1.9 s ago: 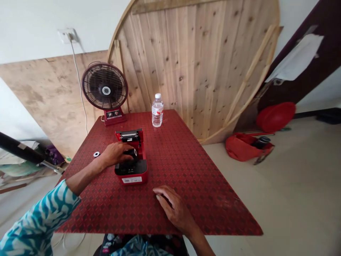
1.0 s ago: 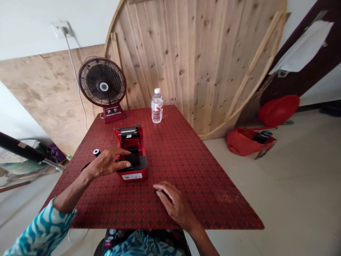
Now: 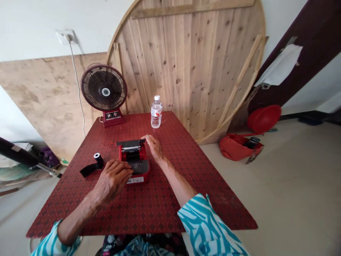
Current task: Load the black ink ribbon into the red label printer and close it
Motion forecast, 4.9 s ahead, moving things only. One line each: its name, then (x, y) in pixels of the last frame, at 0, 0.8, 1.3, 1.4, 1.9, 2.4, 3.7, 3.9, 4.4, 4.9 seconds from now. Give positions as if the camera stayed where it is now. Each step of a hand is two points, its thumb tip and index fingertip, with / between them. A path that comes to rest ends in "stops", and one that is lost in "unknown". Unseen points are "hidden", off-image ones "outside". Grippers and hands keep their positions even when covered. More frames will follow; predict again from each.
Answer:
black ink ribbon roll: (133, 157) hidden hidden hidden (133, 159) (133, 159) (108, 145) (110, 151) stops
left hand: (130, 174)/(134, 173) (119, 166)/(124, 159) (120, 163)/(121, 153) (120, 164)/(121, 152) (120, 165)/(121, 153) (120, 162)/(120, 152) (107, 146)/(106, 142) (110, 150)/(109, 146) (98, 162)/(99, 155) (96, 160)/(98, 153)
right hand: (146, 137)/(140, 142) (145, 151)/(143, 145) (149, 153)/(144, 149) stops

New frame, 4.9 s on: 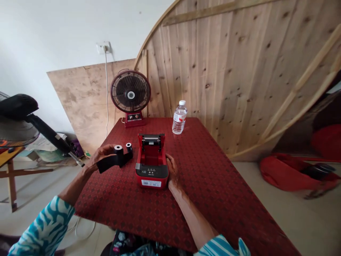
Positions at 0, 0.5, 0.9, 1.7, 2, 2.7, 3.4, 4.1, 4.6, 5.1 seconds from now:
black ink ribbon roll: (119, 152) (153, 158) (152, 158) (156, 160) (156, 162) hidden hidden hidden hidden hidden
left hand: (117, 155)/(119, 150) (150, 159)/(154, 154) (149, 161)/(154, 158) (150, 164)/(151, 166) (149, 175)/(151, 176) (146, 181)/(152, 178) (137, 169)/(143, 163) (119, 158)/(122, 154) (133, 165)/(136, 160) (137, 163)/(137, 155)
right hand: (167, 159)/(164, 154) (166, 159)/(163, 153) (166, 158)/(163, 153) (166, 159)/(163, 154) (167, 160)/(163, 154) (165, 152)/(163, 155) (165, 156)/(163, 150) unknown

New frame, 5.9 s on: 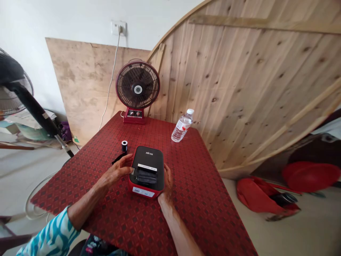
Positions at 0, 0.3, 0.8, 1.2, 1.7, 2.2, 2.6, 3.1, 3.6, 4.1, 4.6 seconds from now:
black ink ribbon roll: (125, 146) (125, 146) (125, 146) (125, 146) (125, 146) (125, 146) (125, 146) (124, 148) (133, 151) (145, 165) (151, 171)
black ink ribbon roll: hidden hidden (146, 168) (147, 168) (146, 167) (106, 140) (106, 152) (114, 153) stops
left hand: (133, 169)/(135, 155) (133, 169)/(134, 155) (133, 171)/(137, 157) (145, 164)/(150, 166) (144, 168)/(150, 167) (109, 142)/(113, 134) (109, 152)/(112, 147) (122, 148)/(127, 145) (131, 156)/(135, 145) (144, 166)/(149, 165) (146, 172)/(149, 165)

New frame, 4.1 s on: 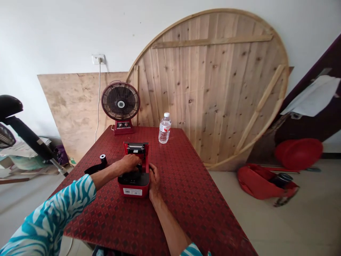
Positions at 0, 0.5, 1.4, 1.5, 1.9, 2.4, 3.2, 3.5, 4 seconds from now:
left hand: (135, 170)/(140, 168) (132, 172)/(136, 166) (129, 185)/(134, 185) (128, 185)/(134, 184) (128, 185)/(133, 184) (123, 182)/(126, 170) (121, 170)/(122, 160) stops
right hand: (150, 169)/(147, 164) (150, 169)/(148, 164) (151, 146)/(149, 144) (150, 140)/(144, 142) (147, 163)/(145, 158) (147, 166)/(146, 158) (149, 168)/(148, 163) stops

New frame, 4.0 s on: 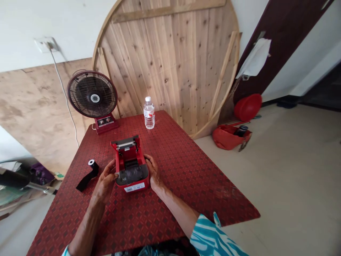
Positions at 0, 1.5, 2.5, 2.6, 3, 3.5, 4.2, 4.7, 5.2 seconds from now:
black ink ribbon roll: (131, 164) (131, 164) (132, 165) (132, 165) (131, 162) (104, 154) (105, 159) stops
black ink ribbon roll: (93, 166) (93, 166) (93, 166) (93, 166) (93, 166) (93, 166) (90, 169) (89, 169) (132, 164)
left hand: (119, 174)/(118, 160) (107, 169)/(107, 164) (131, 164)/(137, 165) (132, 166)/(136, 166) (129, 164)/(135, 156) (104, 156)/(104, 149) (91, 170)/(93, 162) (92, 169)/(94, 161) (129, 163)/(134, 158)

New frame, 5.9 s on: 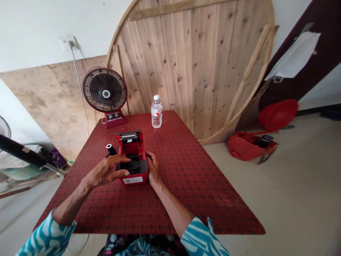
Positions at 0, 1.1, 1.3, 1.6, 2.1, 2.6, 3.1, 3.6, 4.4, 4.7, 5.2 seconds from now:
left hand: (128, 169)/(131, 160) (126, 177)/(130, 177) (126, 178)/(131, 177) (127, 180)/(129, 172) (121, 173)/(123, 162) (119, 165)/(119, 154) (119, 166)/(121, 154) (120, 168)/(123, 154) (130, 152)/(135, 149) (132, 152)/(137, 149) (132, 156)/(139, 154)
right hand: (147, 157)/(144, 152) (145, 133)/(142, 132) (143, 138)/(140, 141) (144, 152)/(143, 146) (144, 152)/(143, 145) (147, 154)/(145, 151) stops

